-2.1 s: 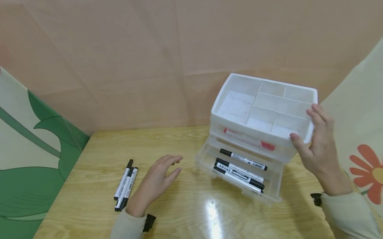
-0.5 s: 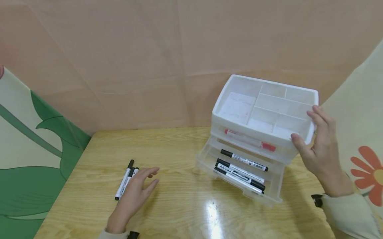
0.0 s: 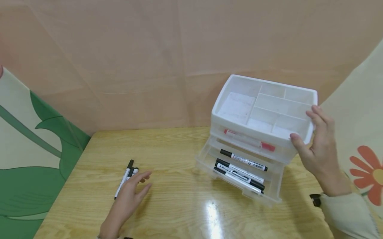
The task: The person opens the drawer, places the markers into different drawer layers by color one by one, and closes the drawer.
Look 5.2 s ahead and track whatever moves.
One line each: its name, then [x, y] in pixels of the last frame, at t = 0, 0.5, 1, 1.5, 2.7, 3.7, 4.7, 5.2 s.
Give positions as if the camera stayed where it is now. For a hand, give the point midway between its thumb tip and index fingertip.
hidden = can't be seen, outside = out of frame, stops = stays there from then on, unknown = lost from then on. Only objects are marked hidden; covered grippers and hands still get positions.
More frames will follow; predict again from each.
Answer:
white marker with black cap: [135, 172] [135, 172] [135, 172] [131, 188] [132, 191] [137, 191] [140, 187] [142, 187]
left hand: [159, 179] [150, 183] [144, 186] [140, 189] [138, 195] [143, 196] stops

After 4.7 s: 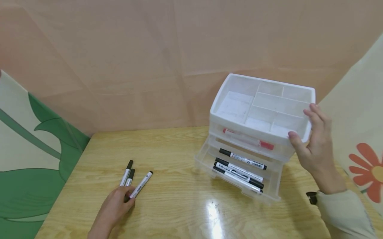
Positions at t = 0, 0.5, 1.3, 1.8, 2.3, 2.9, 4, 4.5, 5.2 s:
white marker with black cap: [138, 188] [140, 187] [148, 181] [155, 176] [161, 171] [171, 164] [193, 158] [204, 157] [219, 154]
left hand: [143, 196] [142, 195] [150, 187] [156, 181] [162, 176] [172, 169] [192, 162] [201, 160] [216, 156]

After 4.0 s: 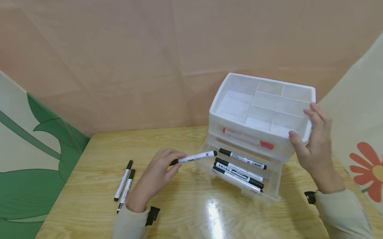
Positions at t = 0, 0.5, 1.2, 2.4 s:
white marker with black cap: [193, 158] [203, 157] [219, 154] [242, 158]
left hand: [192, 162] [200, 160] [215, 156] [237, 157]

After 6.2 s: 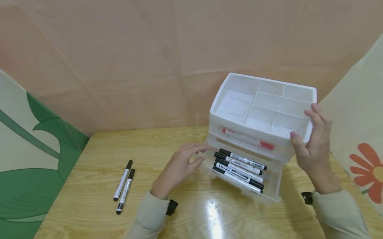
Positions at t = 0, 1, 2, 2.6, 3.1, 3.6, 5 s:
left hand: [214, 154] [196, 158] [186, 166] [180, 172] [171, 176] [162, 179] [143, 187]

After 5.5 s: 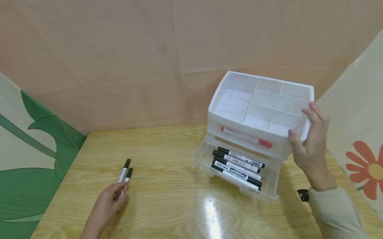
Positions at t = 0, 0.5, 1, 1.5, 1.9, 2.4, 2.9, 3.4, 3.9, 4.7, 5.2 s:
white marker with black cap: [123, 191] [123, 190] [126, 192] [130, 190] [134, 189] [141, 185] [151, 179] [156, 174] [164, 169] [179, 163] [190, 159]
left hand: [135, 189] [130, 196] [132, 198] [133, 199] [135, 199] [142, 194] [152, 186] [157, 181] [164, 175] [177, 169] [187, 164]

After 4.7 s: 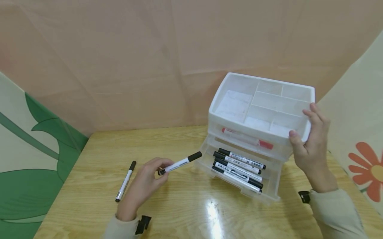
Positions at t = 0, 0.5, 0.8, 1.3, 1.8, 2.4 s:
white marker with black cap: [180, 164] [190, 159] [197, 157] [213, 156] [222, 156] [233, 156]
left hand: [178, 170] [188, 165] [195, 162] [207, 158] [217, 156] [226, 155]

